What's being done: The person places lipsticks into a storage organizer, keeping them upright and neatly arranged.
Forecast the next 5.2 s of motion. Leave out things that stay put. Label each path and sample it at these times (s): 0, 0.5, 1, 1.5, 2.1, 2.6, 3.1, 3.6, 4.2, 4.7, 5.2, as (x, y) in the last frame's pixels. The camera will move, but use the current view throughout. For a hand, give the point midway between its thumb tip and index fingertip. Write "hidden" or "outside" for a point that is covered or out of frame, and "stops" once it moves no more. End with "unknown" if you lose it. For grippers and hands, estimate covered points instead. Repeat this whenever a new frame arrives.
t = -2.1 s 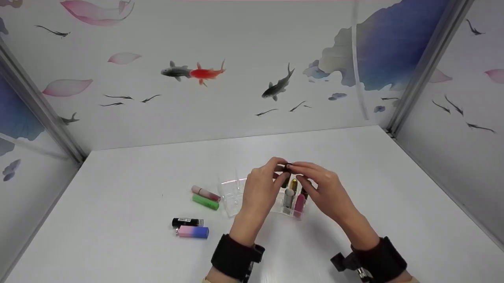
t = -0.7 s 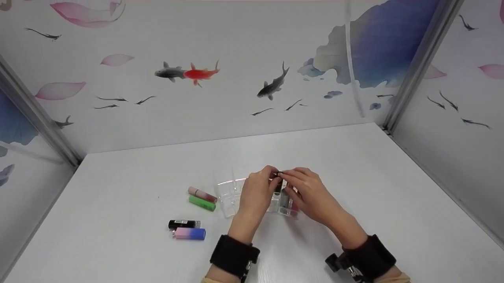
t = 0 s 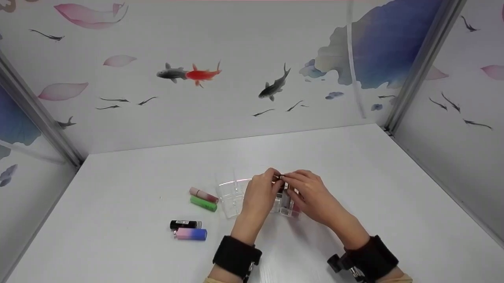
pink and blue lipstick: (191, 234) (191, 234) (191, 234) (191, 234) (191, 234) (191, 234) (191, 234) (193, 233) (193, 238) (197, 238) (209, 238)
left hand: (285, 179) (285, 178) (284, 178) (282, 175) (267, 186) (225, 212) (198, 232) (189, 235) (189, 238) (195, 237) (207, 237)
right hand: (288, 186) (289, 186) (290, 186) (291, 184) (280, 183) (249, 211) (213, 234) (208, 246) (217, 247) (220, 246) (227, 239)

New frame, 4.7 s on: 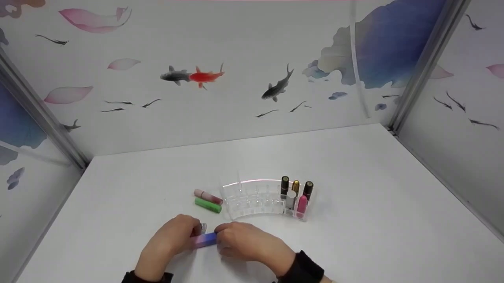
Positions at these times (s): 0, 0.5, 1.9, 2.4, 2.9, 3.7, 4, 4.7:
pink and blue lipstick: (202, 241) (215, 240) (272, 190) (278, 193) (278, 197) (279, 199) stops
left hand: (201, 239) (212, 238) (270, 179) (277, 187) (279, 191) (280, 195) stops
right hand: (225, 248) (232, 240) (270, 183) (279, 188) (281, 190) (281, 191) stops

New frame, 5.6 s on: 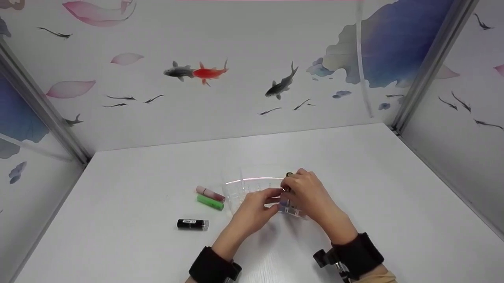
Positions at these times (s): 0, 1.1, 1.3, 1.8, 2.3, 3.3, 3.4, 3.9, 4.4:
black lipstick with clear cap: (193, 225) (193, 225) (193, 225) (193, 225) (193, 225) (207, 219) (211, 217) (234, 211) (253, 203)
left hand: (285, 199) (285, 199) (281, 196) (227, 199) (196, 220) (208, 222) (213, 221) (237, 215) (260, 205)
right hand: (286, 192) (285, 193) (285, 191) (255, 198) (215, 223) (217, 223) (222, 220) (242, 210) (260, 198)

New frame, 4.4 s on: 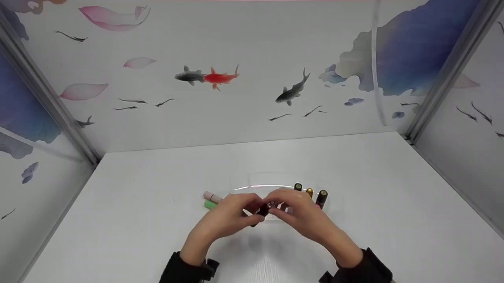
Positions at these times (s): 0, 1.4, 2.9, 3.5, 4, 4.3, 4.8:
black lipstick with clear cap: (261, 213) (282, 201) (280, 205) stops
left hand: (268, 215) (285, 194) (282, 200) stops
right hand: (269, 208) (287, 193) (285, 199) stops

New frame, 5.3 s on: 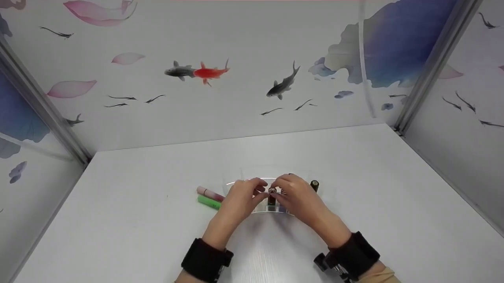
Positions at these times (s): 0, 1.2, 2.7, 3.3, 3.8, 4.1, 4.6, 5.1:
green lip balm: (209, 203) (207, 201) (195, 230) (207, 195) (232, 179) (246, 175) (269, 172) (276, 174)
left hand: (270, 190) (206, 198) (209, 210) (218, 183) (240, 169) (249, 166) (268, 169) (274, 178)
right hand: (276, 192) (222, 216) (219, 225) (213, 205) (232, 178) (248, 171) (270, 166) (278, 167)

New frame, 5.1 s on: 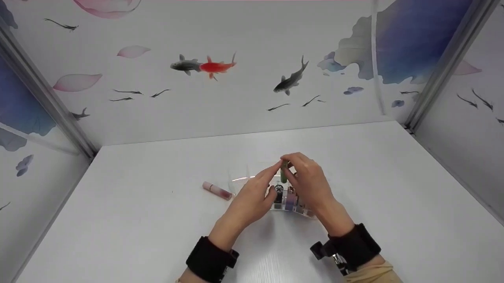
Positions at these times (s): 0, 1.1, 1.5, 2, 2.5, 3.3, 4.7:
green lip balm: (283, 171) (285, 183) stops
left hand: (281, 175) (283, 184) (284, 185) (284, 185) (282, 183) (253, 170) (213, 191)
right hand: (285, 165) (288, 174) (289, 174) (289, 175) (290, 174) (275, 172) (225, 201)

